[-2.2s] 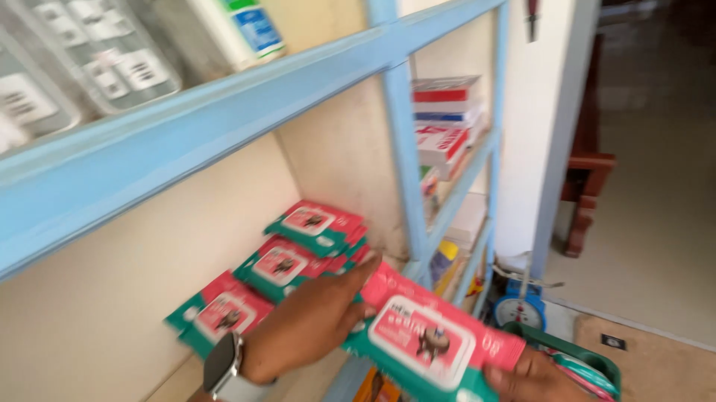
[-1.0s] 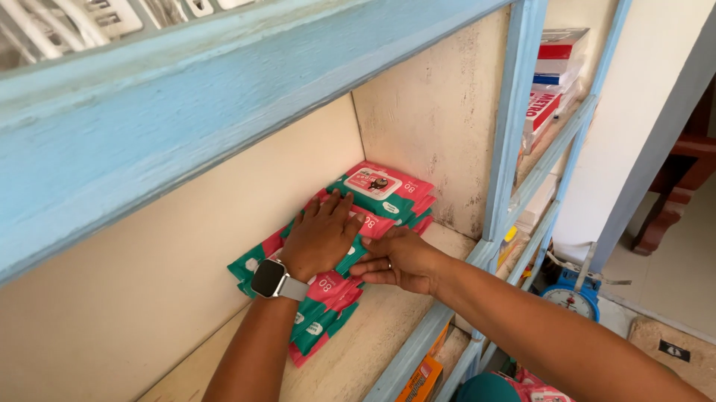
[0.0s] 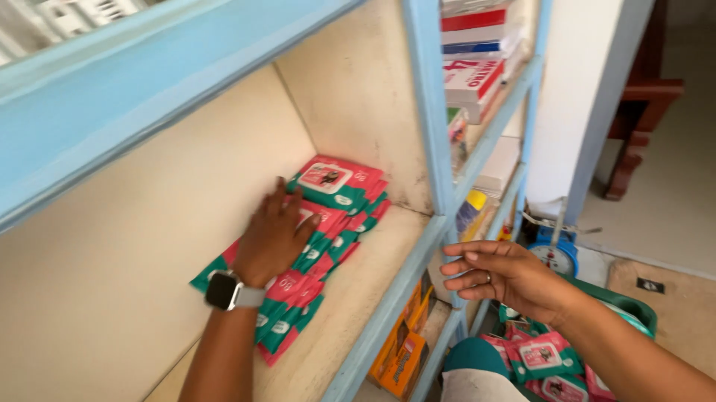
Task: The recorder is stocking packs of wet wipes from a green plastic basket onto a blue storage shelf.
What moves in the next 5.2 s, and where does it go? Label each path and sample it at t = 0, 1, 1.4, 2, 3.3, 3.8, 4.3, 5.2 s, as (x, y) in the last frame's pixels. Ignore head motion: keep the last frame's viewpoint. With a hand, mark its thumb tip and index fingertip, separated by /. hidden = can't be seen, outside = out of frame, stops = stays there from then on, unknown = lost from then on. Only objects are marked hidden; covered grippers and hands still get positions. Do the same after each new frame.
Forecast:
pink and teal wet wipes pack: hidden (541, 347) (541, 347) (550, 343) (573, 338) (569, 354) (583, 300) (260, 274)
left hand: (315, 220)/(295, 186) (588, 379)/(595, 370) (554, 388)/(552, 366) (541, 356)/(536, 336) (565, 347)/(550, 326) (558, 377)/(546, 347) (570, 338)/(513, 265) (248, 265)/(243, 272)
right hand: (472, 253)/(448, 251) (581, 375)/(571, 375) outside/(557, 400) (551, 374)/(547, 374) outside unknown

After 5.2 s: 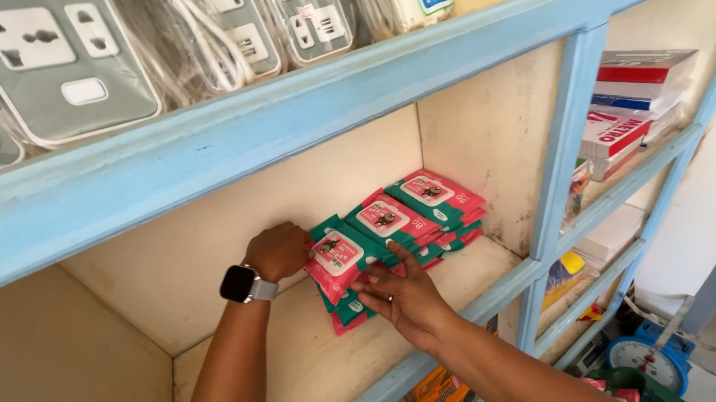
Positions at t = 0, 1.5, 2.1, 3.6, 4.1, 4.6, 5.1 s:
left hand: (333, 244)/(325, 249) (391, 268)/(371, 220) outside outside outside outside (623, 339)/(628, 321)
right hand: (373, 280)/(387, 247) (513, 316)/(503, 280) outside outside outside unknown

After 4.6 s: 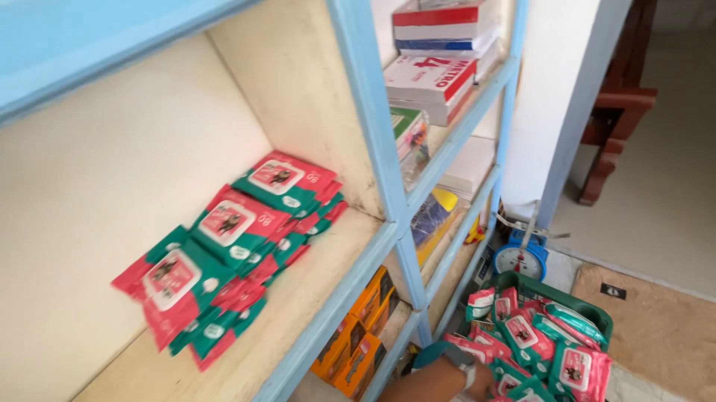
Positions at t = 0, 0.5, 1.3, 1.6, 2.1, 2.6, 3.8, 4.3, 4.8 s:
pink and teal wet wipes pack: (549, 369) (532, 343) (298, 179) (301, 177) (307, 166) (305, 165) (301, 178) stops
left hand: (497, 387)/(500, 378) (472, 298)/(477, 274) (275, 165)/(271, 153) (300, 171)/(292, 164) (304, 171)/(286, 157) (295, 161)/(275, 144) (493, 285)/(492, 262) (570, 368)/(567, 364) outside

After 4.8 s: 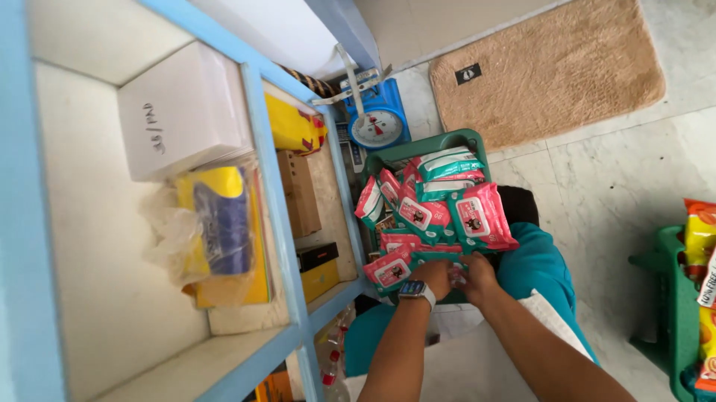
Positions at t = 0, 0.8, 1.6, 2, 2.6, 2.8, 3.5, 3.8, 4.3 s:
pink and teal wet wipes pack: (456, 274) (464, 260) (407, 295) (406, 313) outside outside outside outside outside
left hand: (453, 281)/(457, 268) (474, 233)/(469, 207) (411, 329)/(401, 291) (404, 391)/(376, 315) unknown
right hand: (461, 256)/(462, 249) (476, 245)/(464, 242) (428, 266)/(421, 261) (423, 282)/(412, 268) outside outside outside outside outside

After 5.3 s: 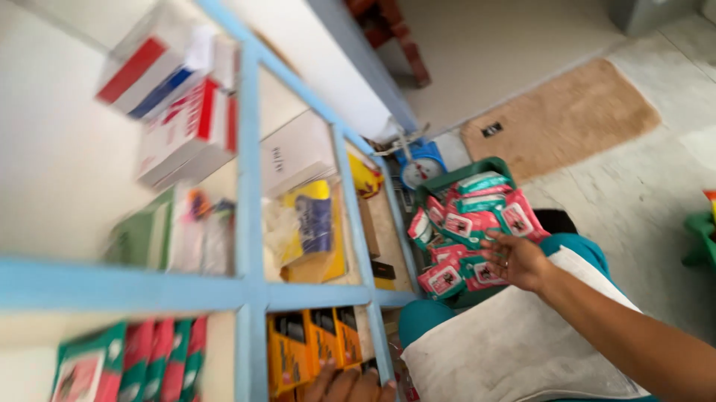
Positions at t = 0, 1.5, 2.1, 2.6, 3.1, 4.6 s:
pink and teal wet wipes pack: hidden hidden (495, 279) (458, 270) (477, 302) outside
left hand: (387, 383)/(384, 375) (488, 263)/(490, 250) (483, 286)/(478, 270) (462, 284)/(449, 270) unknown
right hand: (495, 239)/(485, 237) (520, 218)/(522, 211) (512, 219)/(511, 214) (467, 261)/(463, 242) (483, 281)/(471, 270) outside

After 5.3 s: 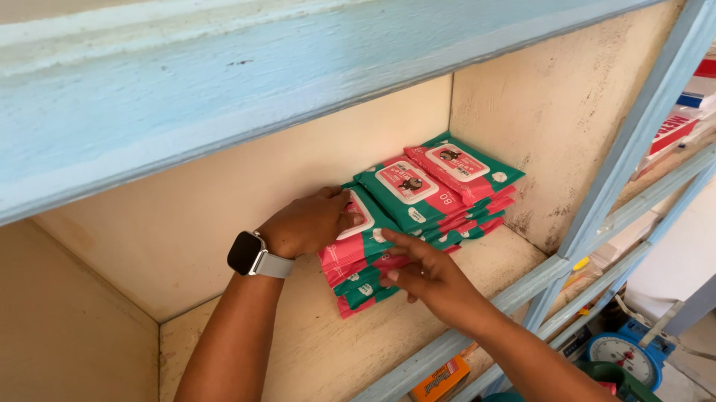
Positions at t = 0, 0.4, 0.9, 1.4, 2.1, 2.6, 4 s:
pink and teal wet wipes pack: (356, 229) (359, 228) (369, 238) (369, 238) hidden hidden hidden
green plastic basket: (610, 383) (610, 383) (610, 383) (610, 383) outside outside outside
left hand: (362, 217)/(347, 194) (364, 218)/(349, 191) (398, 244)/(411, 191) outside outside outside outside
right hand: (391, 276)/(383, 236) (413, 320)/(406, 272) (599, 401)/(621, 381) outside outside outside outside

